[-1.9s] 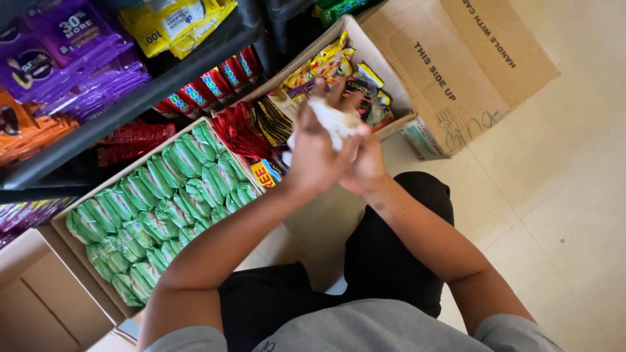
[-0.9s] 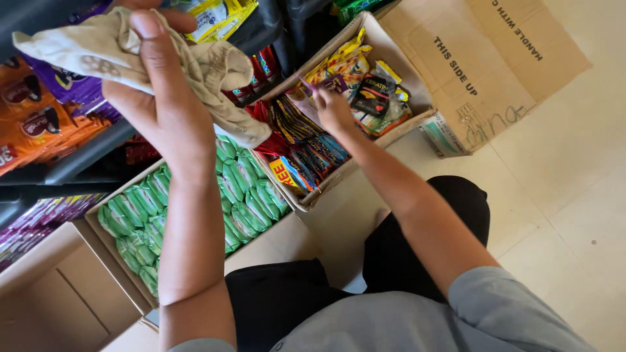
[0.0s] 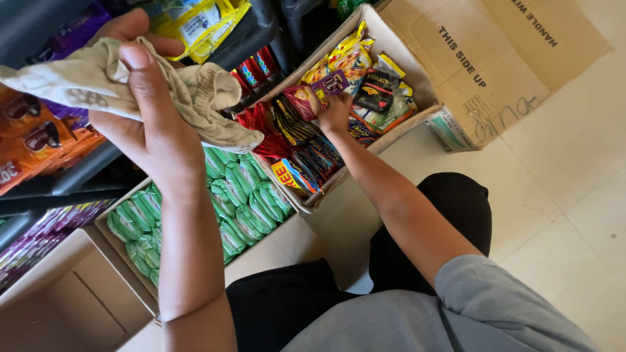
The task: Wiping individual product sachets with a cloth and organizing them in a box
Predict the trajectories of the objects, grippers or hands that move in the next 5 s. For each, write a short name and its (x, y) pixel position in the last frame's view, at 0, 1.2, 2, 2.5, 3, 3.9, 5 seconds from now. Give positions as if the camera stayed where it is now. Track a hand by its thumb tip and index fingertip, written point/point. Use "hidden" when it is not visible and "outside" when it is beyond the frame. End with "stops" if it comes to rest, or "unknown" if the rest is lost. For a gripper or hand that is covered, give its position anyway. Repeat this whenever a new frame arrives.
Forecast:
off-white wiping cloth: (147, 88) (270, 135) (298, 86) (312, 80) (301, 77) (356, 136) (384, 85)
red and green Palmolive sachet: hidden hidden (366, 67) (357, 95) (378, 88) (382, 106) (391, 131)
left hand: (140, 54)/(133, 23) (319, 127)/(310, 100) (311, 71)/(306, 77) (315, 73)/(316, 61) (311, 68)/(315, 62) (384, 116)/(380, 87) (392, 99)/(400, 80)
right hand: (321, 114)/(321, 102) (338, 94)/(331, 91) (386, 57)/(376, 54) (366, 93)/(341, 73) (403, 86)/(372, 57) (372, 92)/(381, 79) (374, 100)/(383, 68)

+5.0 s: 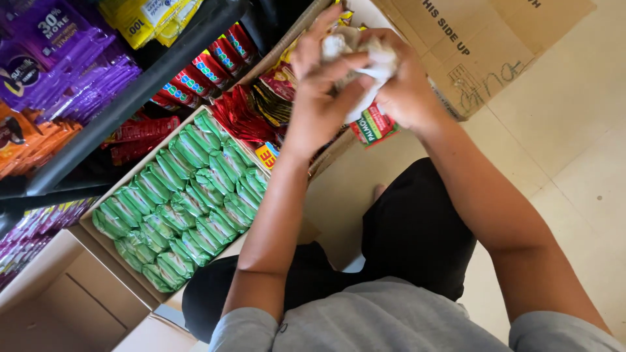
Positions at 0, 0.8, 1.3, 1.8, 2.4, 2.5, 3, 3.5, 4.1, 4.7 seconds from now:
off-white wiping cloth: (360, 66) (327, 104) (313, 90) (354, 129) (388, 173) (381, 185) (368, 186) (371, 183) (326, 174) (302, 128)
red and green Palmolive sachet: (372, 117) (365, 127) (352, 109) (353, 54) (352, 28) (327, 36) (285, 60) (270, 77) (272, 82) (271, 73)
purple Sunsilk sachet: (308, 64) (308, 64) (308, 64) (308, 64) (308, 64) (308, 64) (308, 64) (308, 64) (289, 64) (295, 61)
left hand: (370, 82)/(378, 61) (334, 97)/(343, 46) (296, 49)/(289, 39) (361, 86)/(355, 68) (380, 144)/(371, 150) (375, 161)/(368, 165) (360, 161)/(357, 165) (364, 161)/(362, 162) (315, 123)/(317, 122) (291, 99)/(289, 96)
right hand: (351, 85)/(360, 47) (345, 98)/(340, 61) (335, 103)/(341, 38) (358, 43)/(353, 40) (344, 7)/(342, 17) (318, 9)/(322, 16) (285, 73)/(286, 66) (266, 77)/(272, 79) (297, 84)/(295, 50) (310, 64)/(305, 53)

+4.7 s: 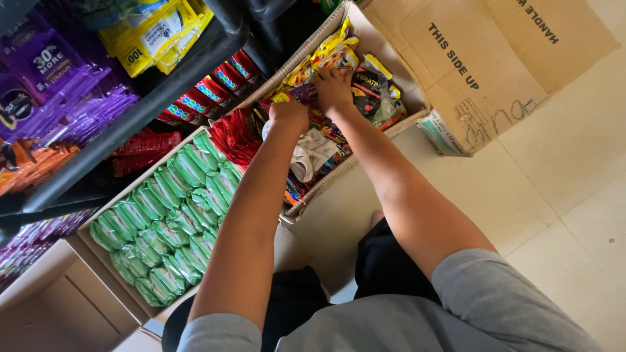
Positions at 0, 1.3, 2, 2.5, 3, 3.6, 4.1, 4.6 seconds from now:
off-white wiping cloth: (309, 152) (242, 92) (306, 131) (300, 126) (368, 173) (333, 150) (399, 209) (380, 224)
red and green Palmolive sachet: (281, 98) (293, 110) (293, 110) (293, 110) (293, 110) (293, 110) (293, 110) hidden
purple Sunsilk sachet: (305, 94) (340, 91) (345, 189) (359, 217) (385, 128) (367, 147) (397, 84) (315, 101)
left hand: (300, 123)/(298, 119) (219, 108)/(224, 79) (314, 120)/(296, 112) (350, 137)/(301, 106) (377, 194)/(376, 186) (367, 162)/(356, 142) (396, 227)/(399, 211) (376, 236)/(375, 227)
right hand: (320, 90)/(316, 79) (355, 84)/(352, 71) (342, 179)/(328, 126) (378, 137)/(331, 112) (391, 111)/(380, 98) (360, 122)/(359, 128) (388, 86)/(383, 58) (305, 112)/(312, 101)

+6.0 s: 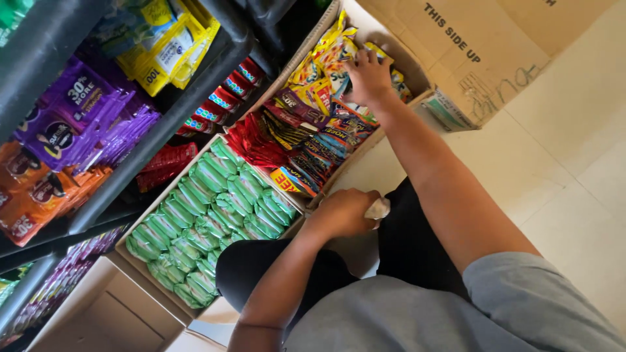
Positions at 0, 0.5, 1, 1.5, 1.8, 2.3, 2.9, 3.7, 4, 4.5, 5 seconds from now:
off-white wiping cloth: (378, 208) (379, 200) (301, 113) (318, 116) (324, 118) (328, 122) (280, 125) (298, 126) (316, 120) (294, 134) (287, 135)
black Keratin Plus sachet: (350, 83) (349, 81) (352, 129) (340, 160) (339, 152) (336, 139) (303, 158) (321, 132) (327, 124) (323, 133) (313, 118)
left hand: (370, 224)/(374, 203) (373, 215)/(379, 182) (291, 120)/(287, 94) (355, 133)/(354, 113) (362, 145)/(366, 131) (343, 149)/(330, 134) (281, 118)/(277, 117) (361, 133)/(340, 104) (361, 141)/(358, 131) (274, 115)/(276, 99) (363, 156)/(369, 135)
right hand: (347, 99)/(347, 60) (351, 91)/(341, 72) (368, 117)/(358, 117) (367, 95)/(330, 118) (373, 86)/(336, 87) (380, 91)/(340, 64) (362, 105)/(321, 90) (354, 104)/(326, 75) (385, 85)/(353, 61) (393, 81)/(352, 67) (405, 60)/(338, 65)

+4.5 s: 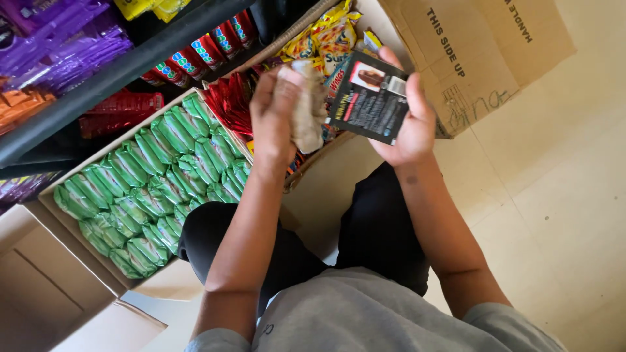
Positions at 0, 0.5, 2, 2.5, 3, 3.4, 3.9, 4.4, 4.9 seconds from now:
off-white wiping cloth: (303, 106) (304, 102) (312, 94) (322, 105) (315, 86) (306, 100) (291, 107) (288, 109) (235, 98)
black Keratin Plus sachet: (369, 98) (364, 79) (318, 121) (347, 80) (356, 94) (345, 114) (334, 121) (348, 101) (384, 67)
left hand: (292, 79)/(292, 65) (375, 139)/(387, 119) (323, 80)/(316, 80) (383, 127)/(386, 127) (326, 92)/(335, 94) (327, 95)/(321, 90) (283, 78)/(275, 71) (263, 73)/(267, 67) (199, 71)/(195, 64)
right hand: (417, 74)/(380, 51) (433, 56)/(368, 46) (342, 123)/(325, 80) (379, 81)/(382, 38) (389, 84)/(377, 59) (372, 100)/(358, 76) (362, 104)/(342, 82) (375, 91)/(364, 66) (403, 68)/(392, 60)

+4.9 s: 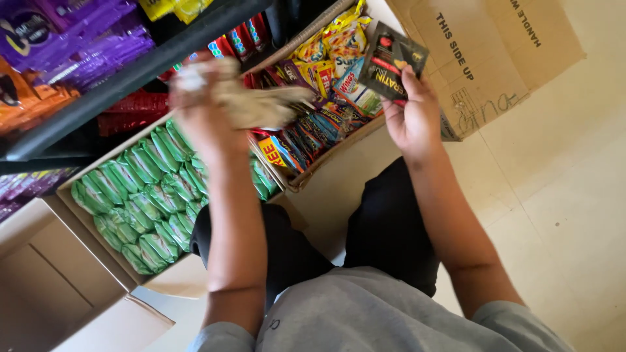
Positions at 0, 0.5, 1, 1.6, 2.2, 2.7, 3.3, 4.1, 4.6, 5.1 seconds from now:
off-white wiping cloth: (245, 98) (218, 95) (216, 101) (218, 104) (231, 93) (258, 96) (331, 80) (339, 76) (358, 112) (304, 99)
black Keratin Plus sachet: (393, 64) (315, 80) (301, 75) (300, 75) (307, 83) hidden hidden hidden hidden hidden
Wings detergent sachet: (356, 88) (356, 88) (356, 88) (356, 88) (361, 85) (380, 64) (415, 131) hidden (383, 79) (358, 94)
left hand: (211, 71)/(207, 64) (159, 68)/(156, 56) (163, 70)/(158, 61) (166, 72)/(163, 62) (177, 69)/(191, 57) (217, 71)/(242, 56) (343, 89)/(328, 69) (349, 100)/(318, 60) (377, 140)/(373, 110) (293, 88)/(297, 91)
right hand: (410, 70)/(400, 62) (324, 70)/(318, 67) (297, 64)/(305, 76) (307, 73)/(314, 86) (363, 99)/(373, 54) (373, 64)/(370, 45) (358, 93)/(331, 87) (365, 96)/(329, 80) (419, 68)/(406, 34) (427, 60)/(407, 31)

